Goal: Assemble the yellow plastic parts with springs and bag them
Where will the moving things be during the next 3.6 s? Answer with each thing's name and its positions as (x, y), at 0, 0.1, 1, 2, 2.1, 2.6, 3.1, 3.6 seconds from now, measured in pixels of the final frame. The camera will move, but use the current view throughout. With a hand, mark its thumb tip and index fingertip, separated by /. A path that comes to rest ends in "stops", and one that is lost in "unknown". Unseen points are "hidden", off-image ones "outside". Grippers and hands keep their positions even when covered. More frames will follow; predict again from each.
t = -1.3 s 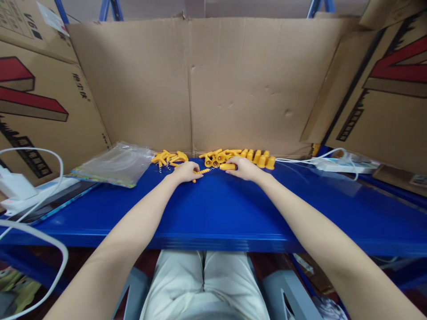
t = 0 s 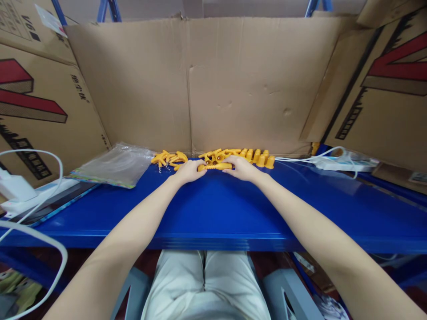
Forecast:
right hand: (223, 171)/(220, 165) (223, 171)/(220, 166) (224, 155)/(227, 172) (221, 167)/(219, 159) (221, 167)/(219, 159) (222, 163)/(221, 163) (223, 161)/(223, 166) (226, 154)/(225, 165)

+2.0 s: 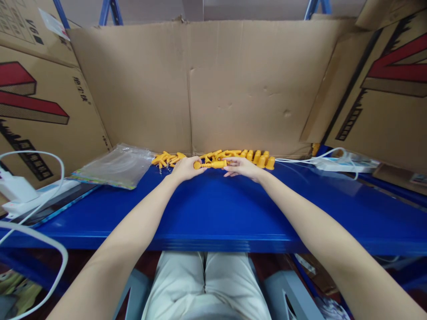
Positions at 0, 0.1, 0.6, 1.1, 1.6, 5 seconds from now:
yellow T-handle with metal spiral: (199, 165) (199, 165) (200, 165) (200, 165) (200, 166) (222, 150)
yellow plastic bell-shaped sleeve: (220, 164) (219, 164) (220, 165) (220, 164) (220, 165) (226, 155)
yellow plastic bell-shaped sleeve: (270, 164) (270, 164) (270, 164) (270, 164) (270, 164) (242, 174)
right hand: (221, 168)/(220, 160) (222, 168)/(220, 160) (222, 164)/(221, 163) (223, 162)/(224, 167) (226, 155)/(226, 166) (235, 181)/(241, 176)

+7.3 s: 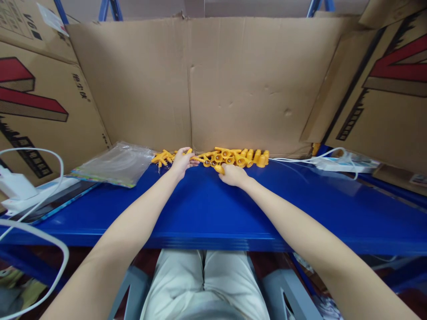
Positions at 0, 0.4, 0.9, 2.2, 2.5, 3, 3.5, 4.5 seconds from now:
yellow T-handle with metal spiral: (191, 155) (199, 158) (203, 165) stops
left hand: (194, 154)/(191, 147) (201, 157)/(199, 150) (209, 168)/(207, 159) (200, 171)/(200, 165) (202, 172)/(200, 166) (204, 171)/(200, 166) stops
right hand: (220, 174)/(221, 171) (220, 171)/(219, 170) (226, 169)/(221, 163) (220, 160)/(225, 169) (220, 158)/(225, 169) (219, 162)/(219, 161) (218, 169)/(216, 164) (216, 166)/(214, 165)

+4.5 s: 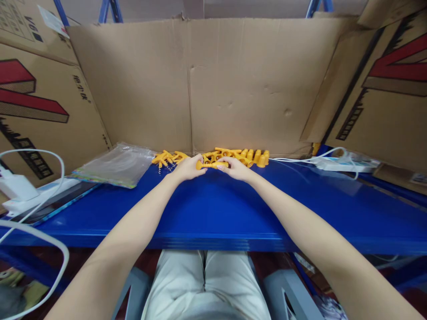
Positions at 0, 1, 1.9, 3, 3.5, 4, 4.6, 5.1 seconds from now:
yellow T-handle with metal spiral: (202, 165) (201, 165) (205, 142) hidden hidden hidden hidden hidden
yellow plastic bell-shaped sleeve: (221, 164) (221, 164) (215, 147) hidden hidden hidden hidden hidden
left hand: (206, 170)/(202, 165) (207, 169)/(203, 163) (199, 164)/(198, 168) (200, 168)/(200, 172) (202, 168)/(201, 174) (202, 169)/(201, 173) (201, 169)/(201, 172) (170, 170)/(173, 162)
right hand: (216, 166)/(214, 166) (216, 164)/(217, 163) (211, 149)/(208, 147) (204, 163)/(200, 156) (243, 151)/(240, 138) (252, 165)/(254, 161) (253, 164)/(255, 161) (252, 167)/(253, 164)

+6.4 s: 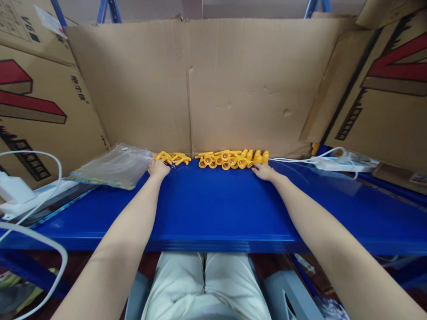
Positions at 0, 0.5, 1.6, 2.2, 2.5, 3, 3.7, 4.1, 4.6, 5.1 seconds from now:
yellow T-handle with metal spiral: (158, 157) (160, 142) (191, 150) (192, 151) (195, 154) (194, 156) (201, 168) stops
yellow plastic bell-shaped sleeve: (258, 157) (258, 157) (219, 171) (224, 169) stops
left hand: (168, 167)/(166, 163) (165, 149)/(163, 145) (201, 152)/(198, 153) (196, 151)/(198, 153) (199, 154)/(201, 156) (196, 155)/(197, 156) (205, 173)/(204, 164) (203, 172)/(205, 168) stops
right hand: (250, 167)/(251, 165) (258, 161)/(258, 158) (220, 175)/(216, 169) (224, 172)/(222, 168) (223, 171)/(219, 166) (225, 172)/(222, 168) (223, 172)/(220, 166) (223, 170)/(217, 163) (225, 172)/(221, 161) (228, 155)/(226, 174)

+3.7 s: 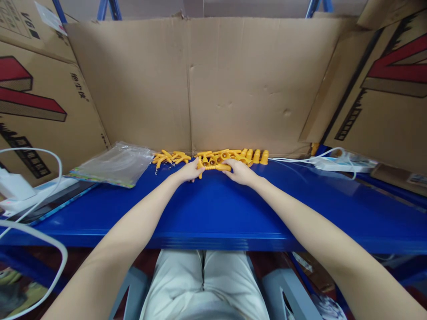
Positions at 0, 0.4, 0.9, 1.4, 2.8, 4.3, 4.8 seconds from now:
right hand: (223, 171)/(219, 165) (222, 169)/(217, 162) (225, 171)/(220, 160) (228, 154)/(226, 173) (223, 168)/(224, 159) (224, 157)/(227, 168) (226, 159)/(222, 160)

